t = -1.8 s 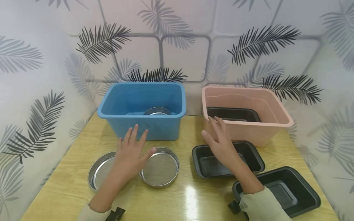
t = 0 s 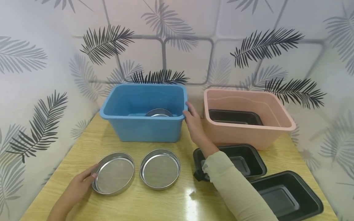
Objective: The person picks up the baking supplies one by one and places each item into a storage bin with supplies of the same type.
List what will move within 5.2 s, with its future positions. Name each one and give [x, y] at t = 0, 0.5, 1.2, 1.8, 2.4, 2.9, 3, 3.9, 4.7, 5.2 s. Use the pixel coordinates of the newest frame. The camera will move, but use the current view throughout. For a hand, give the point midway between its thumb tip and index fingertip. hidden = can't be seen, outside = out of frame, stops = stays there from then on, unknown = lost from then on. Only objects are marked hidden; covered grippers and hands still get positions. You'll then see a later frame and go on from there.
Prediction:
round metal sieve: [113, 174] [112, 171] [102, 160] [108, 134] [126, 104] [140, 94] [142, 94] [155, 109] [156, 111] [158, 113]
left hand: [105, 163] [104, 162] [93, 150] [98, 124] [118, 93] [133, 84] [137, 84] [156, 100] [157, 103] [157, 98]

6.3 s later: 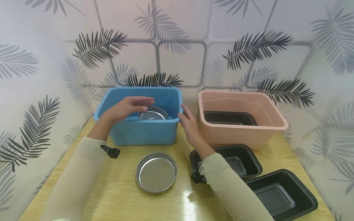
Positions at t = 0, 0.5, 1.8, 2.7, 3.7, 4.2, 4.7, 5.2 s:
round metal sieve: [157, 173] [157, 173] [157, 173] [157, 173] [153, 171] [152, 165] [148, 151] [144, 130]
left hand: [154, 105] [148, 117] [145, 159] [149, 160] [144, 157] [141, 150] [138, 137] [134, 118]

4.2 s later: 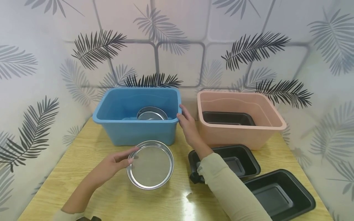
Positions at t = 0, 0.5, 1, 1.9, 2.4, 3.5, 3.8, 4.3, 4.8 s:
round metal sieve: [150, 165] [147, 151] [143, 130] [147, 99] [152, 103] [154, 113] stops
left hand: [140, 150] [136, 137] [133, 119] [138, 91] [146, 95] [151, 105] [150, 103] [153, 98] [154, 100]

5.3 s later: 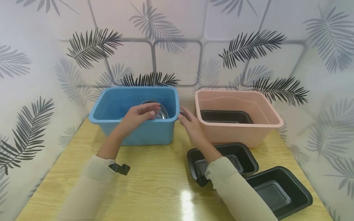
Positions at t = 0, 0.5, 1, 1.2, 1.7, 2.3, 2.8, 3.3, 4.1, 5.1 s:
black loaf pan: [228, 158] [228, 158] [228, 158] [228, 158] [228, 158] [228, 158] [223, 162] [223, 161] [221, 158] [256, 142]
left hand: [160, 110] [178, 117] [192, 117] [195, 113] [198, 107] stops
right hand: [181, 110] [190, 124] [219, 134] [231, 135] [243, 140] [237, 144] [233, 144] [232, 143] [234, 138] [270, 121]

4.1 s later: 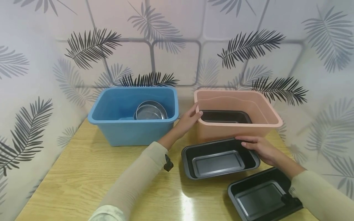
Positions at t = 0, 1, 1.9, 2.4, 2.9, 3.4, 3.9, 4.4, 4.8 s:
black loaf pan: [220, 158] [254, 142] [269, 110] [253, 108] [238, 110] [232, 111] [230, 113] [229, 115] [226, 118]
right hand: [233, 138] [269, 121] [286, 100] [268, 98] [250, 99] [243, 100] [241, 102] stops

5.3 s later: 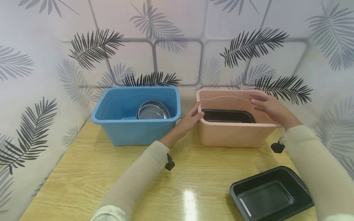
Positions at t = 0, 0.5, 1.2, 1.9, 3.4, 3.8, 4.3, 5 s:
black loaf pan: [273, 195] [273, 195] [273, 195] [273, 195] [273, 195] [273, 195] [274, 194] [270, 177]
right hand: [244, 98] [249, 102] [268, 123] [278, 155] [275, 165] [275, 165] [278, 162] [283, 153]

